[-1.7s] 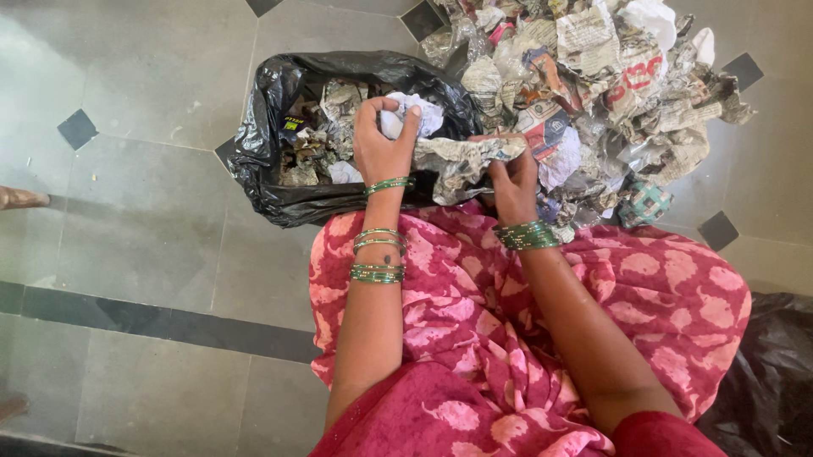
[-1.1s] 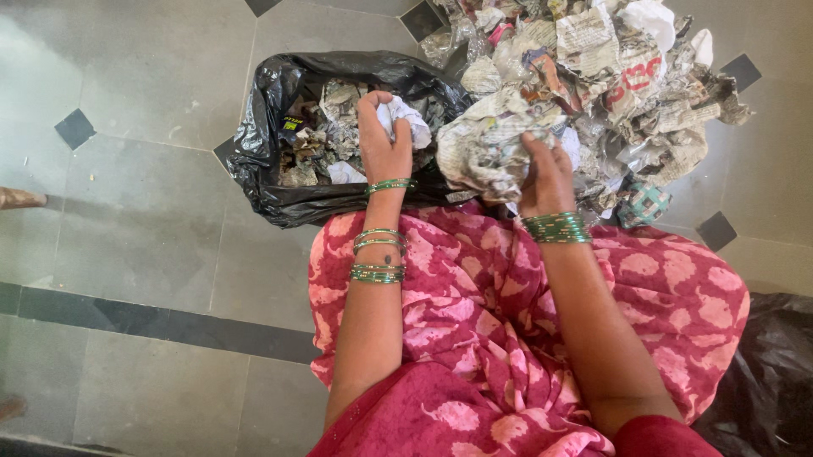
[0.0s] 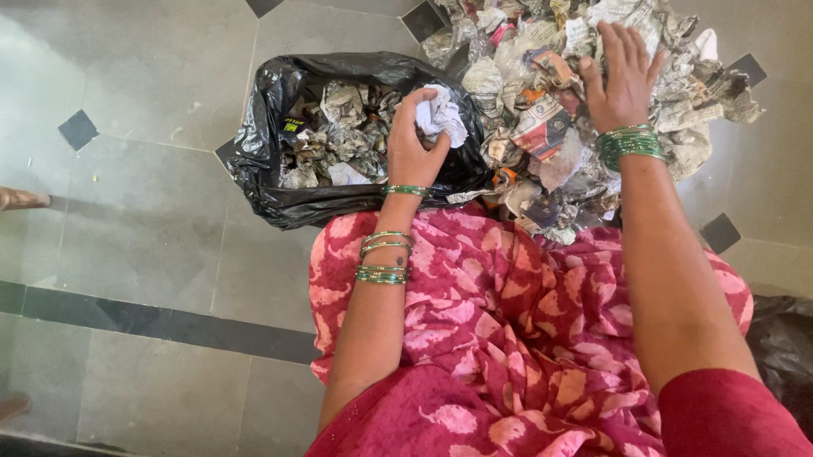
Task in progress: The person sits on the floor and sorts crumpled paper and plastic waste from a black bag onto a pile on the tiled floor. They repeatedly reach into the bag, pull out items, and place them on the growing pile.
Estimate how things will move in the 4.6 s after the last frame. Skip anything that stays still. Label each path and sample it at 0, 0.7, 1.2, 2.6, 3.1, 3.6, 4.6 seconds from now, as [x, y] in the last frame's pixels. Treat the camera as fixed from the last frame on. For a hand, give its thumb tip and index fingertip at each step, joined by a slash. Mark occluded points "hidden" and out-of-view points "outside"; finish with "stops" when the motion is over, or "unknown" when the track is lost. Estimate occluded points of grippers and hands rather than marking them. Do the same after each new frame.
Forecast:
large newspaper piece with colourful advert: [625, 36] [651, 46] stops
crumpled white paper: [441, 116] [483, 129] [497, 150] [574, 97] [543, 133] [552, 142] hidden
off-white newspaper wad: hidden hidden hidden hidden [470, 144] [518, 154] [594, 132]
left hand: [443, 133]/[432, 94] [486, 152]/[482, 106] [488, 138]/[478, 138] [429, 135]/[421, 108] [469, 138]/[467, 121] [525, 177]/[521, 136] [435, 122]/[413, 104]
right hand: [586, 56]/[603, 24] [488, 149]/[504, 109] [500, 168]/[516, 129] [606, 139]/[603, 108] [528, 165]/[540, 139] [537, 170]/[545, 153] [606, 164]/[609, 151]

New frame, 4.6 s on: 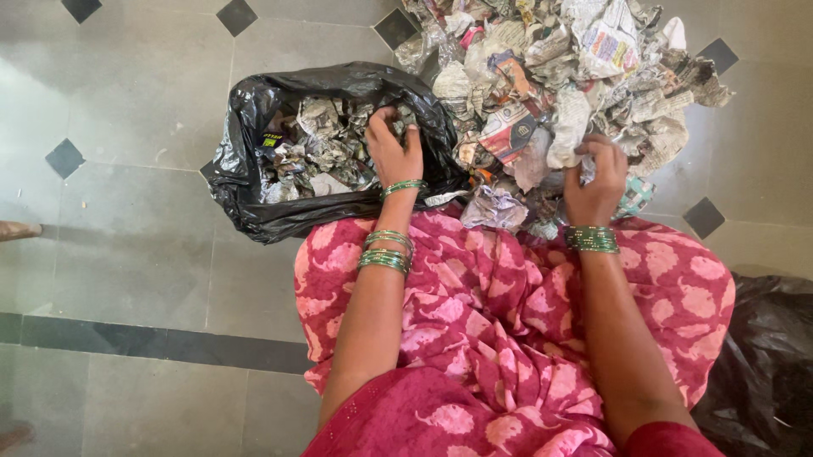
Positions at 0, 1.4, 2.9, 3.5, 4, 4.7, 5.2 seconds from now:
torn crumpled newspaper piece: hidden hidden [433, 144] [453, 135] [454, 134] [582, 47] [614, 36]
small white newspaper scrap with red print: hidden hidden hidden hidden hidden [423, 138] [443, 136]
left hand: [412, 127]/[389, 110] [427, 127]/[397, 96] [391, 117]/[394, 112] [439, 124]/[433, 120] [434, 121]/[432, 125] [436, 116]/[435, 123] [428, 132]/[444, 108]
right hand: [582, 157]/[583, 145] [472, 135]/[446, 106] [458, 136]/[462, 122] [477, 124]/[482, 114] [473, 140]/[475, 126] [632, 62]/[639, 65] [632, 78]/[688, 60]

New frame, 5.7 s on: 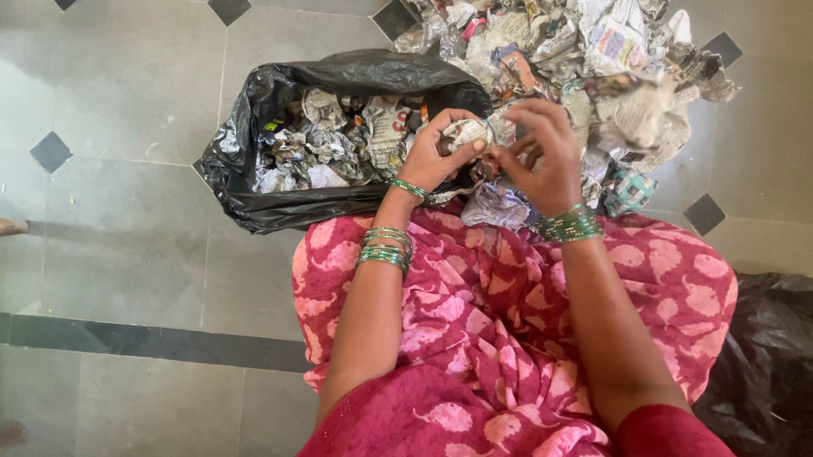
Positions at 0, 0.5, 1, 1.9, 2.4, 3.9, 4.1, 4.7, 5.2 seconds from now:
black plastic bag of waste: [343, 141] [343, 141] [343, 141] [365, 136] [387, 119] [349, 127] [342, 128] [329, 133] [329, 133]
small white newspaper scrap with red print: [467, 133] [499, 128] [573, 116] hidden hidden hidden hidden hidden hidden
newspaper piece with yellow-and-black photo: hidden hidden hidden hidden hidden [414, 152] [418, 150] [472, 126] [541, 101]
left hand: [480, 145]/[474, 125] [478, 144]/[473, 135] [437, 115]/[431, 114] [277, 155]/[258, 154] [289, 132]/[312, 120] [261, 145]/[252, 133] [262, 146]/[236, 134] [315, 131]/[297, 106] [344, 131]/[325, 109]
right hand: [500, 143]/[513, 115] [508, 144]/[520, 119] [590, 131]/[585, 104] [470, 144]/[468, 119] [475, 88]/[490, 21] [418, 172]/[425, 130] [428, 169]/[438, 149] [477, 139]/[491, 112] [563, 113]/[633, 67]

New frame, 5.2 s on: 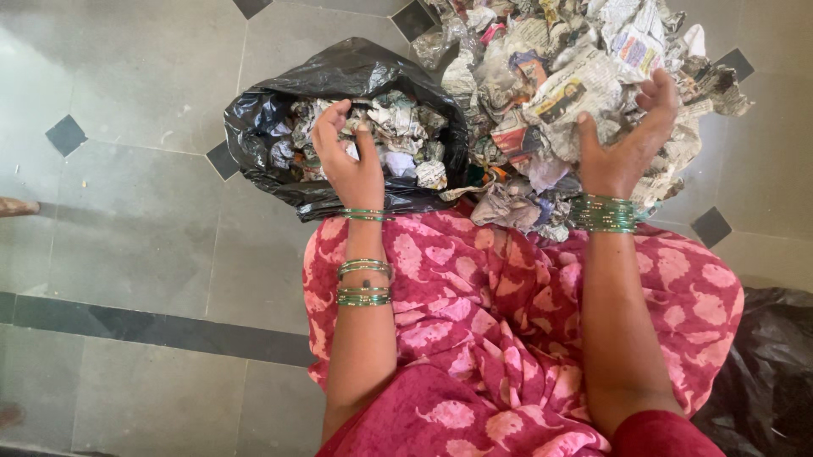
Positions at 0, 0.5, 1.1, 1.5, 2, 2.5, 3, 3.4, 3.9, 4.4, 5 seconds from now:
crumpled grey newspaper piece: hidden hidden [442, 131] [458, 157] [645, 62] [616, 57] [620, 41] stops
small yellowish newspaper wad: [431, 174] [431, 174] [431, 174] [431, 174] [431, 174] [431, 174] [431, 174] [457, 191] [613, 143] [635, 135] hidden
small crumpled lavender-white paper: [400, 164] hidden hidden hidden hidden hidden [412, 158] [410, 154] [416, 161] [426, 147] [486, 80]
left hand: [364, 129]/[347, 107] [417, 149]/[403, 110] [423, 124]/[418, 110] [445, 134]/[447, 118] [413, 142]/[405, 129] [424, 158]/[402, 129] [416, 162]/[414, 145] [412, 154]/[409, 142] [414, 141]/[411, 134] [421, 128]/[415, 109] [478, 73]/[478, 44]
right hand: [583, 119]/[658, 77] [583, 111]/[603, 84] [437, 179]/[461, 125] [455, 168]/[468, 126] [649, 86]/[668, 45] [644, 83]/[617, 52] [475, 164]/[462, 146] [465, 193]/[447, 176] [592, 138]/[602, 115] [626, 155]/[643, 114] [633, 168]/[640, 125]

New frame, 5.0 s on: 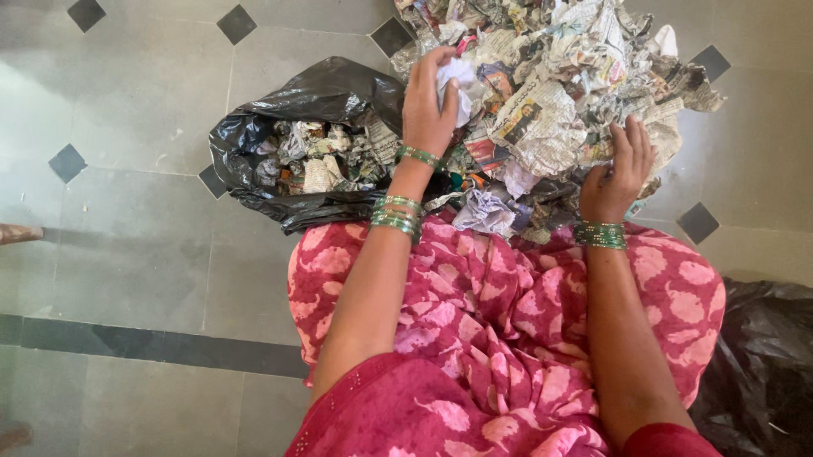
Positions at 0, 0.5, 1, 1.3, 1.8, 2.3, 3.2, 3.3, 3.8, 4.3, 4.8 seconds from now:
black plastic bag of waste: [325, 145] [325, 145] [332, 140] [338, 136] [351, 137] [363, 138] [358, 143] [356, 143] [333, 138] [337, 144] [337, 144]
small crumpled lavender-white paper: [457, 89] [443, 94] [429, 104] stops
crumpled newspaper strip with blue and red print: hidden hidden hidden hidden hidden hidden [400, 154] [394, 158] [415, 158] [425, 138] [401, 133]
left hand: [452, 82]/[450, 54] [437, 89]/[436, 43] [283, 164]/[205, 142] [282, 178]/[230, 151] [287, 176]/[282, 140] [284, 164]/[305, 148] [271, 170]/[277, 160] [271, 170]/[270, 163] [267, 172]/[207, 161] [406, 179]/[397, 173] [385, 134]/[381, 121]
right hand: [611, 166]/[614, 124] [607, 168]/[607, 122] [597, 168]/[597, 130] [505, 172]/[486, 155] [425, 144]/[420, 120] [456, 100]/[447, 74] [404, 160]/[405, 148] [408, 152]/[408, 145] [422, 146]/[417, 143] [436, 115]/[424, 113] [414, 139]/[409, 126]

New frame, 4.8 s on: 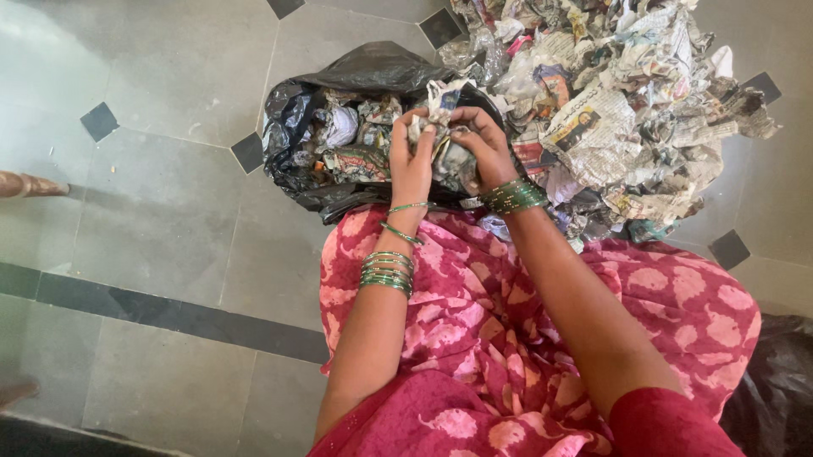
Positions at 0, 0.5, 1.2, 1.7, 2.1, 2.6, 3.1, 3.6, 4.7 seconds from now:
crumpled newspaper strip with blue and red print: [445, 127] [444, 168] [523, 132] [713, 63] [655, 90] hidden hidden hidden hidden
small crumpled newspaper scrap: hidden [406, 132] [419, 142] [425, 141] [443, 136] [477, 166] [755, 128] [663, 170] [663, 188]
left hand: [430, 126]/[427, 112] [412, 128]/[409, 117] [430, 138]/[419, 127] [433, 144]/[425, 127] [459, 142]/[451, 117] [488, 170]/[493, 152] [435, 149]/[418, 123] [429, 166]/[422, 129] [486, 157]/[486, 128]
right hand: [457, 134]/[453, 120] [455, 191]/[454, 151] [551, 147]/[548, 122] [733, 102]/[731, 72] [678, 130]/[673, 115] [497, 189]/[504, 140] [751, 153]/[796, 141] [680, 188]/[677, 158] [483, 181]/[505, 145]

